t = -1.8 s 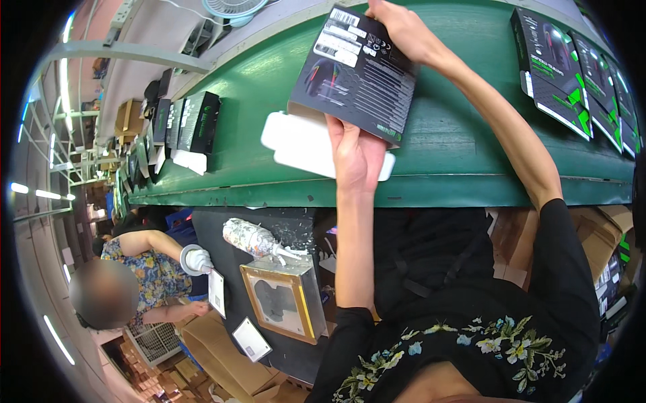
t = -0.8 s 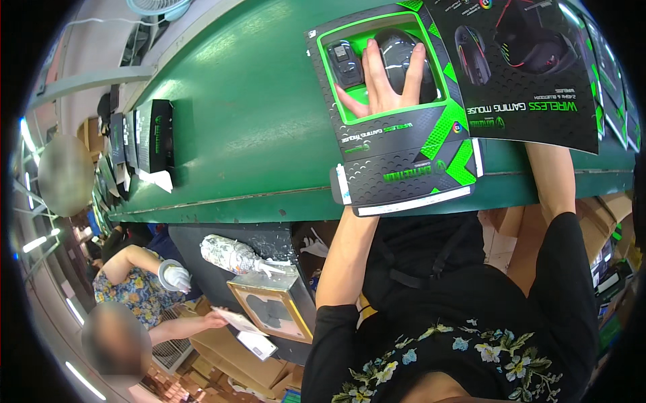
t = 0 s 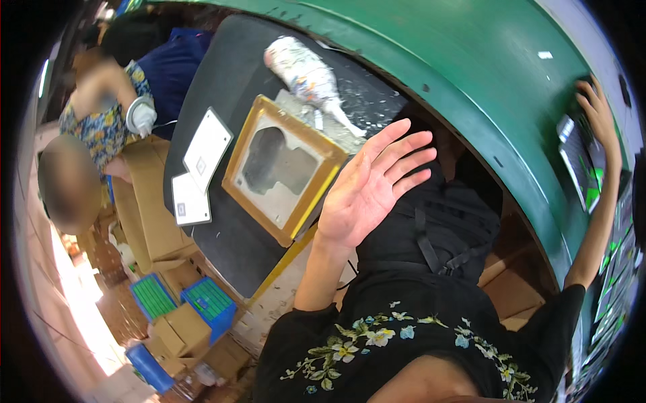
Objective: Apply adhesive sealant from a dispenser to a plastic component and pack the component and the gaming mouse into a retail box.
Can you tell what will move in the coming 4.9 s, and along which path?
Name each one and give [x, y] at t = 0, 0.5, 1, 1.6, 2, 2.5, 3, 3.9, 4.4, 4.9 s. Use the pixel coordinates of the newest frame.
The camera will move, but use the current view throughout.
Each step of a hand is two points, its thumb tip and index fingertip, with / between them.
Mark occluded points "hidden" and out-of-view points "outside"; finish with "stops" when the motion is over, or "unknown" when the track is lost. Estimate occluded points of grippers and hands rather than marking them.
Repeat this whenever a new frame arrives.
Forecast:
black and green gaming mouse box: [583, 156] [605, 152] stops
black and green gaming mouse box: outside outside outside [481, 2] [481, 2] [481, 2] [481, 2] [481, 2] [481, 2] [550, 102]
wrapped glue squeeze bottle: [305, 76] [305, 76] [305, 76] [285, 86] [302, 86] [220, 25] [223, 91] [257, 57] [302, 74] [302, 77]
white plastic mouse tray: [207, 148] [207, 148] [200, 167] [184, 187] [275, 178] [278, 167] [282, 174] [275, 168] [242, 184] [488, 129]
left hand: [361, 159]/[392, 122] [215, 168]/[218, 160] [208, 151]/[215, 150] [154, 232]/[153, 234] [228, 203]/[226, 204] [233, 188]/[230, 178] [235, 191]/[233, 181] [230, 190]/[221, 177] [213, 221]/[190, 199] [433, 131]/[419, 96]
right hand: [576, 92]/[575, 79] [353, 0]/outside outside [275, 102]/[305, 60] [279, 88]/[308, 63] outside [228, 113]/[214, 82] [262, 77]/[246, 31] [278, 61]/[288, 35] [536, 39]/[537, 27]

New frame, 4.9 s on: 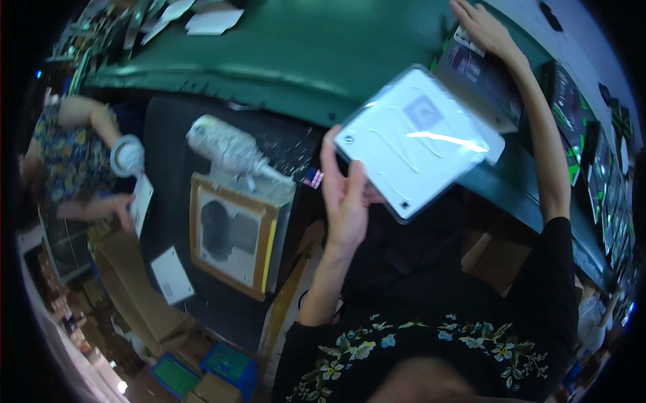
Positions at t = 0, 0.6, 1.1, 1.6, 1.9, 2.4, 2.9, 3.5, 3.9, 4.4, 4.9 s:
black and green gaming mouse box: [479, 79] [495, 88] [494, 88] [520, 120] [491, 106] [493, 116] [517, 116] [541, 142] stops
white plastic mouse tray: [414, 141] [434, 120] hidden hidden hidden [500, 84] hidden hidden hidden hidden hidden
left hand: [358, 166]/[338, 133] [385, 117]/[364, 91] [479, 82]/[480, 67] [525, 175]/[534, 153] [515, 125]/[510, 96] [523, 134]/[521, 95] [442, 239]/[447, 225] [316, 204]/[315, 182] [316, 199]/[312, 178] [316, 194]/[298, 184] [310, 186]/[291, 177]
right hand: [450, 18]/[448, 5] [516, 43]/[512, 30] [520, 44]/[510, 32] [575, 39]/[540, 18] [526, 31]/[509, 23] [529, 48]/[518, 53] [494, 65]/[500, 49] [382, 116]/[376, 86] [382, 116]/[374, 86] [381, 117]/[376, 88] [380, 118]/[378, 91]

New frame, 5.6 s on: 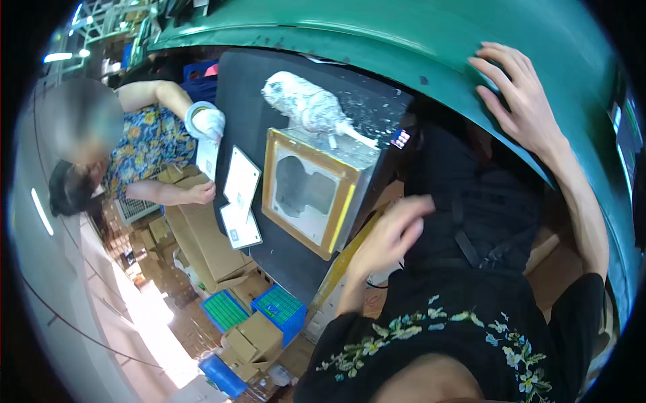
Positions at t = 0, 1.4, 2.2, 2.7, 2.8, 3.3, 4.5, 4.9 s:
black and green gaming mouse box: hidden hidden outside outside outside outside [538, 22] [538, 24]
wrapped glue squeeze bottle: [306, 104] [211, 128] [231, 178] [229, 136] [227, 140] [274, 100] [296, 111] [296, 111]
white plastic mouse tray: [241, 181] [282, 217] [290, 212] [290, 206] [291, 203] [287, 212] [482, 80] [508, 60]
left hand: [405, 218]/[411, 207] [268, 231]/[275, 230] [274, 228]/[280, 220] [274, 228]/[278, 219] [274, 225]/[278, 215] [270, 246]/[258, 229] [413, 90]/[398, 61] [472, 59]/[450, 36]
right hand: [480, 84]/[472, 60] [181, 96]/[185, 75] [241, 194]/[214, 166] [238, 159]/[217, 120] [231, 156]/[212, 114] [252, 118]/[257, 81] unknown

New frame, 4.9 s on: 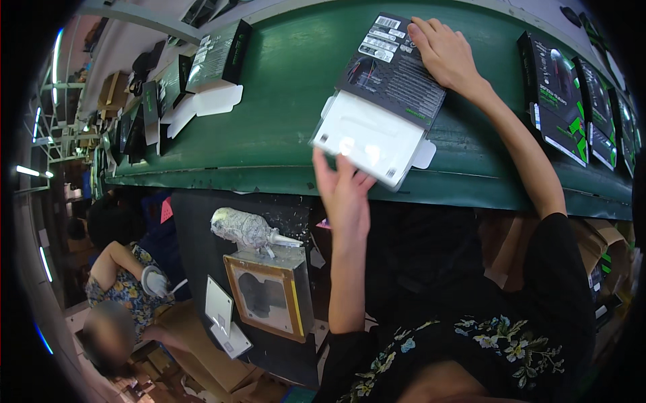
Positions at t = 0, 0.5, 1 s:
black and green gaming mouse box: [396, 76] [402, 68] [405, 114]
white plastic mouse tray: [369, 136] [385, 112] [399, 90]
left hand: [344, 151]/[329, 135] [400, 113]/[389, 87] [439, 129]/[437, 92]
right hand: [413, 34]/[415, 23] outside/[416, 10] [465, 6]/[424, 8]

